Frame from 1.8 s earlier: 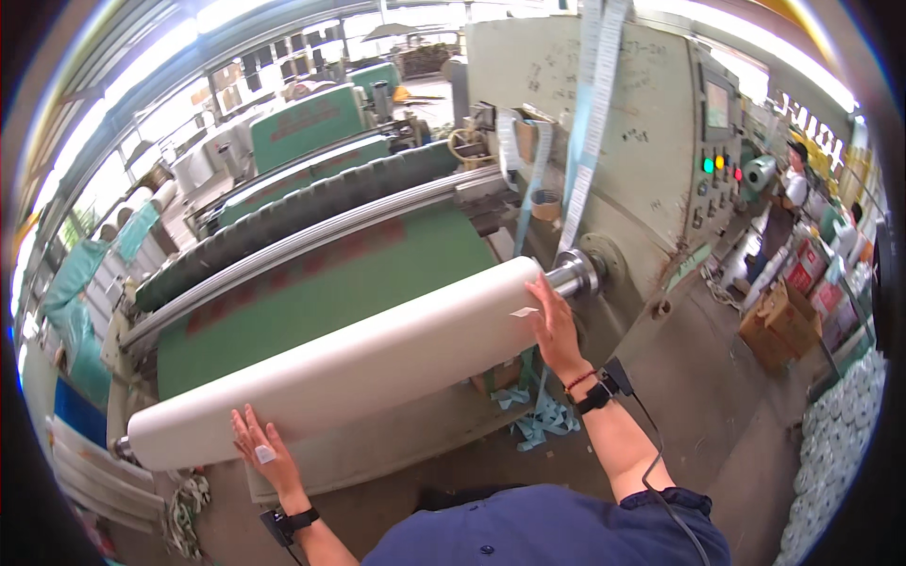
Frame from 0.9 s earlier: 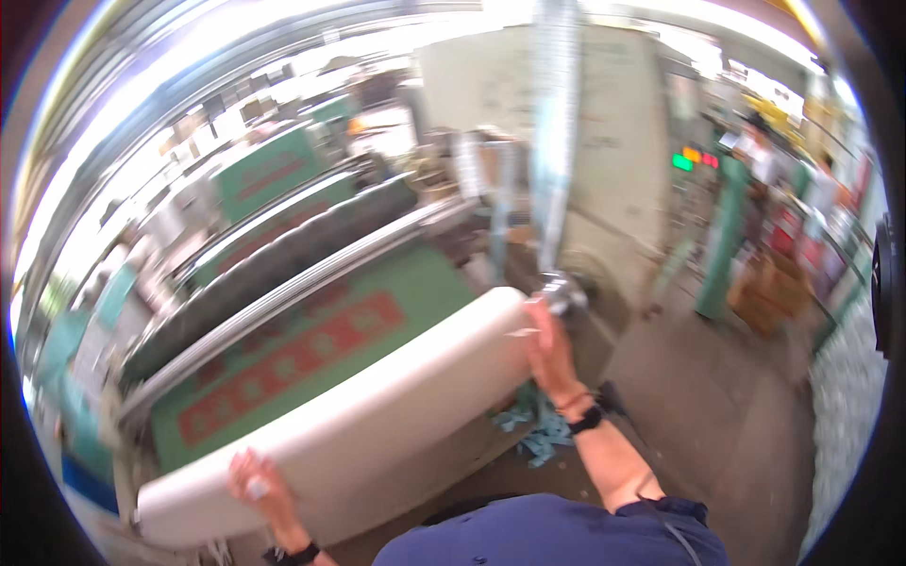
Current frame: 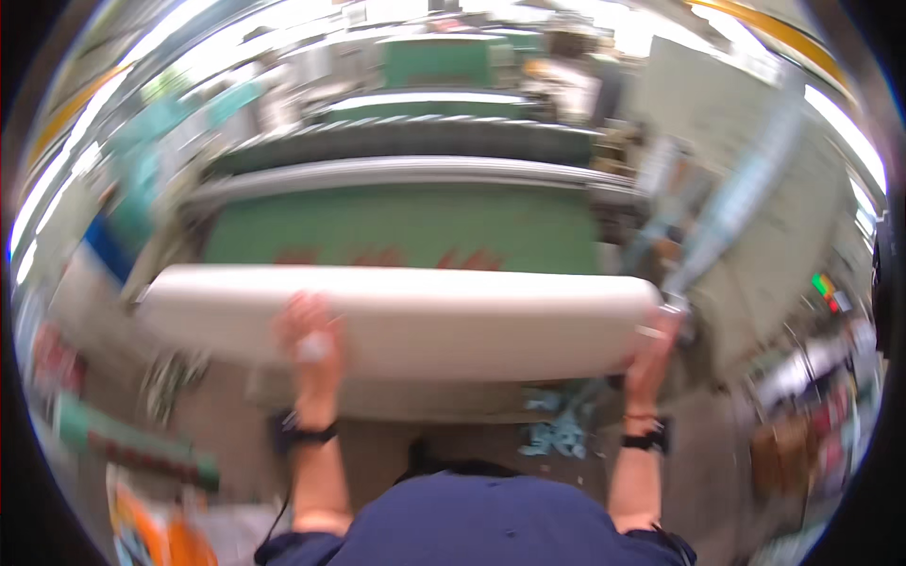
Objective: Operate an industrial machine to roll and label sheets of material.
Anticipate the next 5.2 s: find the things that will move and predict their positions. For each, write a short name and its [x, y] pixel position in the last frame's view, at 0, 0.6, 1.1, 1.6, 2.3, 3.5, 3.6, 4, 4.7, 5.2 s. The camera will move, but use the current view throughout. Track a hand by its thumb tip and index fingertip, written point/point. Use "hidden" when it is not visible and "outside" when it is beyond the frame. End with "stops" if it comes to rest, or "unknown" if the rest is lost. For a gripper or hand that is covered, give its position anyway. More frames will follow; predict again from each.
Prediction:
finished roll of green printed sheet: [403, 323] [412, 319] [426, 317] [439, 325] [460, 329] [475, 318] [504, 324] [504, 324] [491, 318] [484, 334]
long strip of labels: [736, 191] [736, 191] [736, 191] [736, 191] [736, 191] [776, 196] [778, 183] [776, 146] [789, 175] [790, 143]
small white label: hidden hidden hidden hidden hidden [830, 164] [836, 144] [836, 103] hidden hidden
small white label: [648, 331] [643, 337] [651, 347] [645, 347] [652, 341] [813, 201] [823, 181] [840, 151] [861, 163] hidden
left hand: [332, 321]/[316, 296] [314, 340]/[295, 311] [304, 353]/[285, 321] [305, 349]/[290, 320] [338, 345]/[318, 317] [429, 307]/[423, 272] [516, 274]/[525, 231] [757, 224]/[747, 150] [617, 309]/[612, 276] [759, 210]/[742, 161]
right hand: [647, 336]/[657, 309] [655, 347]/[673, 314] [653, 351]/[676, 323] [654, 353]/[676, 325] [663, 348]/[679, 315] [823, 205]/[820, 171] [834, 188]/[828, 150] [852, 163]/[831, 111] [865, 177]/[851, 132] unknown

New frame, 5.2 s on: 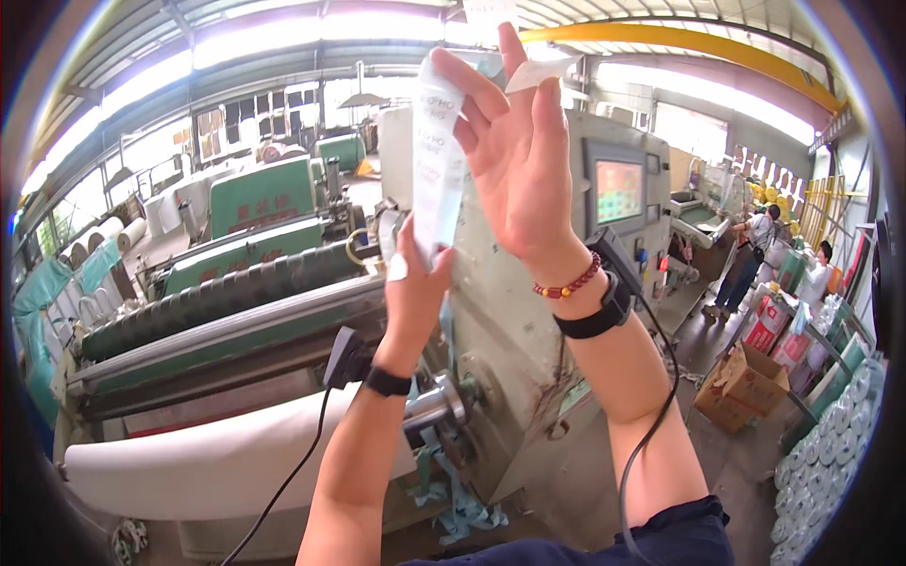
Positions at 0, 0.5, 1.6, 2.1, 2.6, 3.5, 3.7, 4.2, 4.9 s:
finished roll of green printed sheet: [234, 460] [234, 460] [234, 460] [234, 460] [219, 488] [193, 462] [210, 466] [192, 507] [169, 501]
long strip of labels: [439, 163] [558, 91] [655, 257] [460, 240] stops
small white label: [488, 11] hidden [672, 269] [666, 391] [313, 457] [282, 368] [278, 352] [360, 527] hidden
small white label: [539, 72] [754, 48] [686, 266] [686, 397] [333, 512] [282, 382] [272, 382] hidden hidden
left hand: [458, 260]/[417, 220] [343, 205]/[345, 184] [445, 162]/[444, 139] [412, 297]/[390, 272] [227, 476]/[207, 454] [159, 436]/[158, 430] [115, 464]/[111, 449] unknown
right hand: [572, 70]/[514, 28] [752, 57]/[717, 31] [672, 279]/[676, 265] [683, 398]/[667, 395] [339, 509]/[327, 468] [294, 390]/[287, 370] [276, 383]/[277, 356] [353, 555]/[366, 537] [295, 435]/[302, 411]

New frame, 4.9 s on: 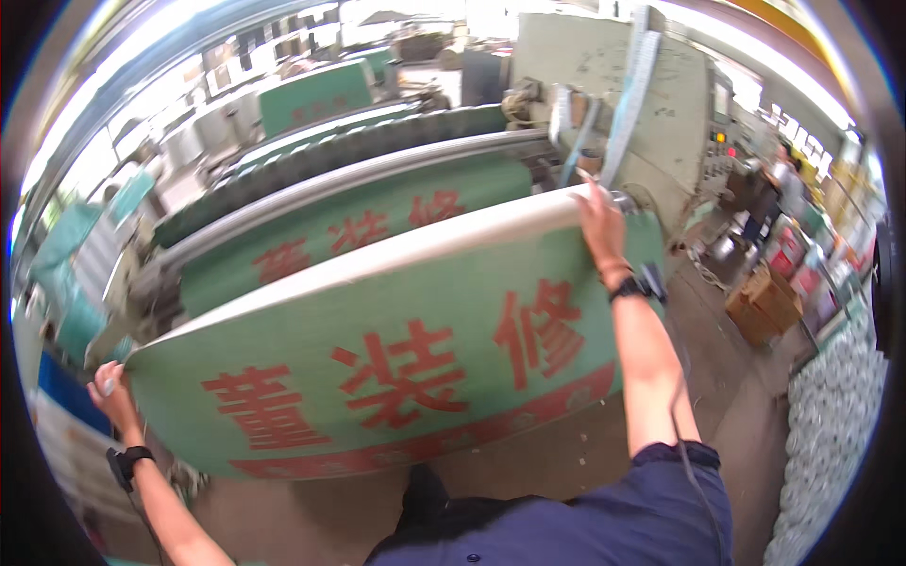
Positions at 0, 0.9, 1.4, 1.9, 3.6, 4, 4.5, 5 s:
finished roll of green printed sheet: [389, 333] [467, 267] [468, 278] [429, 274] [242, 358] [117, 404] [112, 445] [235, 433]
small white label: hidden [542, 354] [564, 336] [584, 320] hidden hidden hidden hidden
left hand: [117, 377]/[116, 370] [357, 290]/[356, 293] [367, 290]/[370, 307] [359, 283]/[356, 279] [294, 420]/[306, 412] [177, 416]/[182, 403] [180, 485]/[188, 478] [279, 494]/[302, 500]
right hand: [577, 201]/[586, 180] [549, 353]/[543, 352] [477, 316]/[453, 314] [581, 318]/[560, 307] unknown

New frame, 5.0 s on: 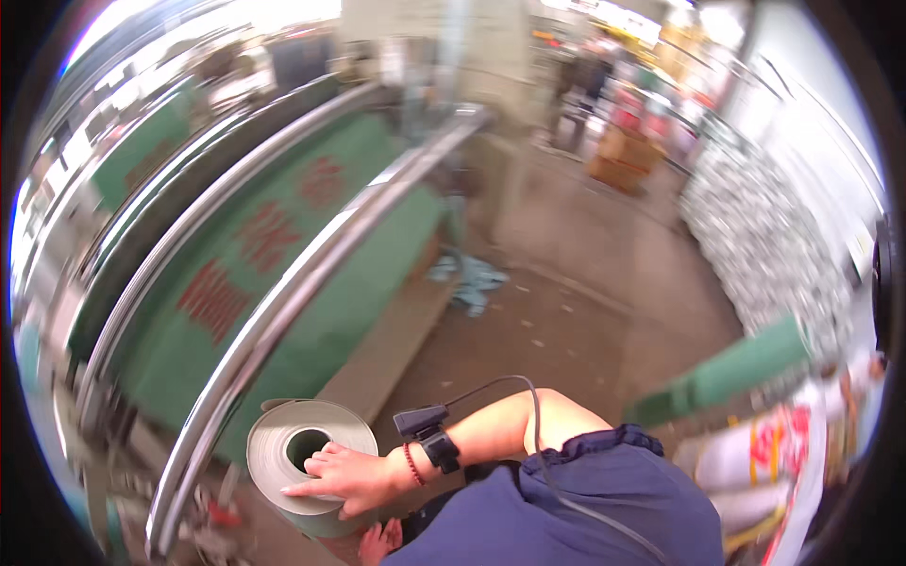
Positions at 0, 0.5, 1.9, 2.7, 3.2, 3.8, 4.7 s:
finished roll of green printed sheet: [311, 464] [720, 341] hidden hidden hidden [742, 264] [742, 264]
green printed sheet with white backing: [262, 283] [262, 283] [339, 216] [419, 272] [436, 219] [367, 211] [385, 196]
left hand: [352, 525]/[373, 516] [546, 378]/[543, 375] [458, 299]/[462, 307] [410, 471]/[384, 454] [288, 514]/[277, 494] [387, 273]/[392, 266] [334, 287]/[316, 277]
right hand: [347, 510]/[286, 490] [650, 390]/[663, 333] [471, 199]/[470, 198] [558, 174]/[554, 181] [550, 120]/[539, 126] [370, 218]/[383, 222] [556, 68]/[570, 57]

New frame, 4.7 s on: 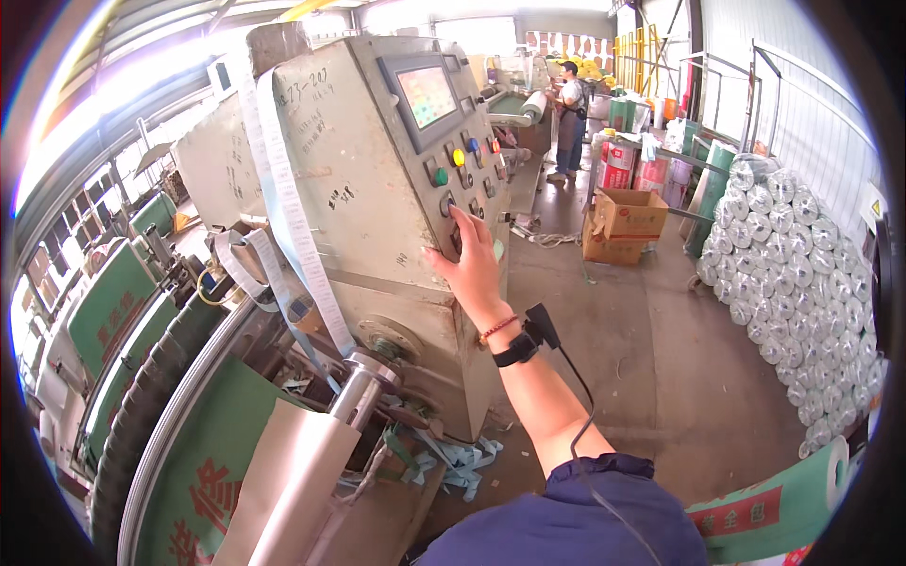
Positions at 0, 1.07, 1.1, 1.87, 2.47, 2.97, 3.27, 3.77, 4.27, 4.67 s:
green printed sheet with white backing: [269, 488] [262, 530] [264, 533] outside outside outside outside outside [226, 543] [226, 543]
left hand: outside outside outside outside outside outside outside [254, 558]/[237, 546] [291, 361]/[287, 351] [265, 192]/[261, 192]
right hand: [427, 252]/[454, 207] [393, 542]/[376, 528] [397, 554]/[376, 540] [590, 450]/[582, 454] outside/[239, 556] [319, 557]/[294, 535] [341, 508]/[332, 491] [352, 397]/[346, 391] [311, 275]/[304, 265] [305, 306]/[295, 290]

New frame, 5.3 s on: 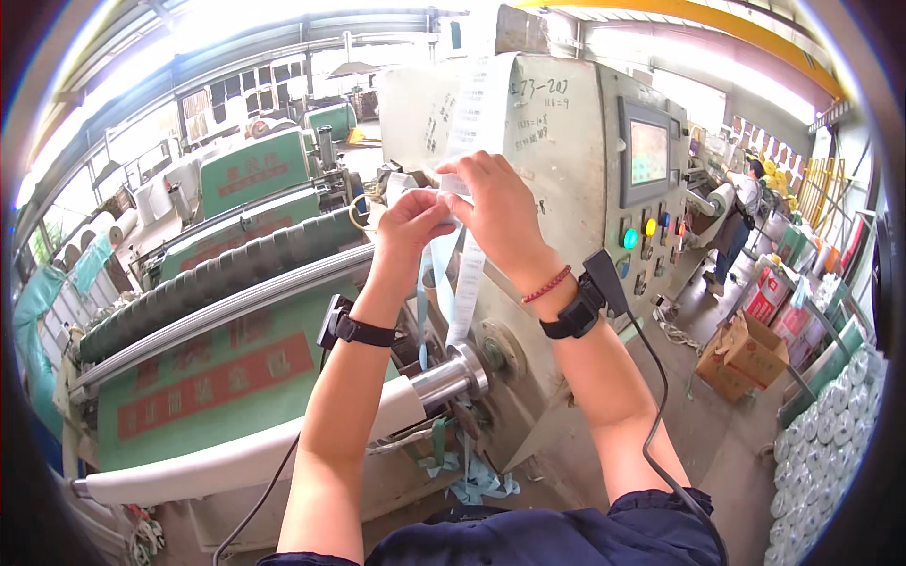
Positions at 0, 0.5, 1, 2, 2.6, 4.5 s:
green printed sheet with white backing: [226, 432] [226, 432] [226, 432] [226, 432] [283, 453] [164, 466]
long strip of labels: [467, 163] [455, 168] [465, 205] [462, 201] [472, 201] [472, 201]
small white label: hidden [447, 182] [479, 307] [452, 336] [434, 427] [310, 470]
small white label: hidden hidden hidden [448, 288] [386, 386] hidden
left hand: [439, 202]/[440, 199] [434, 193]/[441, 182] [442, 299]/[443, 287] [424, 286]/[432, 277] [288, 439]/[273, 414] [190, 496]/[171, 474]
right hand: [450, 194]/[449, 173] [454, 182]/[461, 176] [495, 302]/[501, 294] [456, 333]/[464, 279] [435, 429]/[405, 402] [309, 470]/[321, 433]

